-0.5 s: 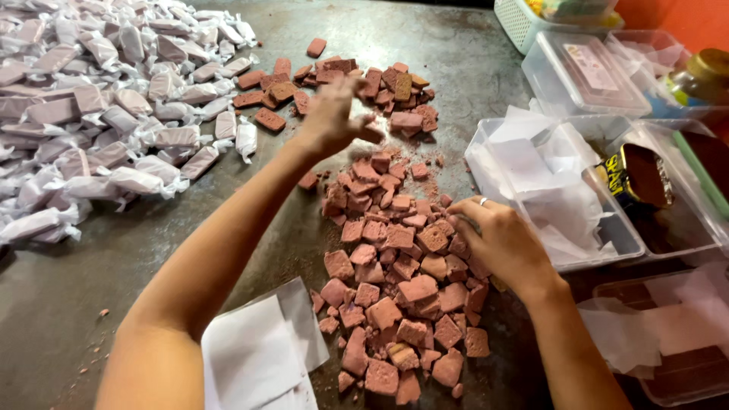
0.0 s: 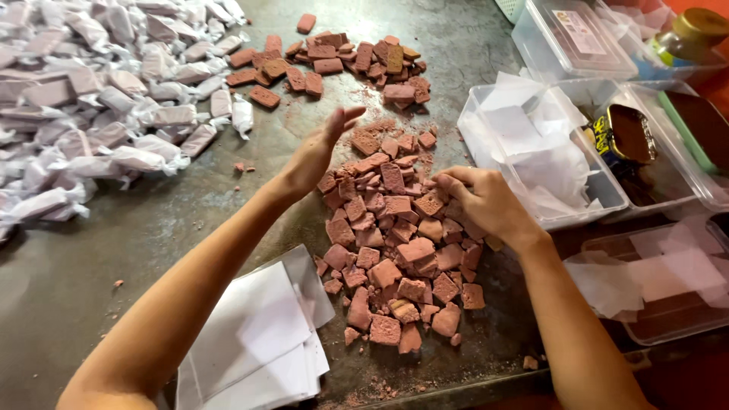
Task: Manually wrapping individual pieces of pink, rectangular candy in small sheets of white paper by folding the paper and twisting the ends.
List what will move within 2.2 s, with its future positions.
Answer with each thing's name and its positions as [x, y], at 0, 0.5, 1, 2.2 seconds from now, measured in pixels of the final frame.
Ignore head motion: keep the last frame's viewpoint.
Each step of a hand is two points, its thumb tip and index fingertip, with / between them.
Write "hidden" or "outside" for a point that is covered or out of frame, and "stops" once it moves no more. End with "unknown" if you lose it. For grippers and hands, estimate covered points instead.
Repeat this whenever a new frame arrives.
pile of broken pink candy pieces: [396, 245] [396, 245] [404, 239] [410, 280]
left hand: [341, 111]/[369, 108] [371, 150]/[376, 120] [375, 149]/[363, 132] [430, 183]/[422, 175]
right hand: [441, 179]/[431, 179] [438, 184]/[435, 180] [432, 131]/[446, 116] [423, 192]/[412, 171]

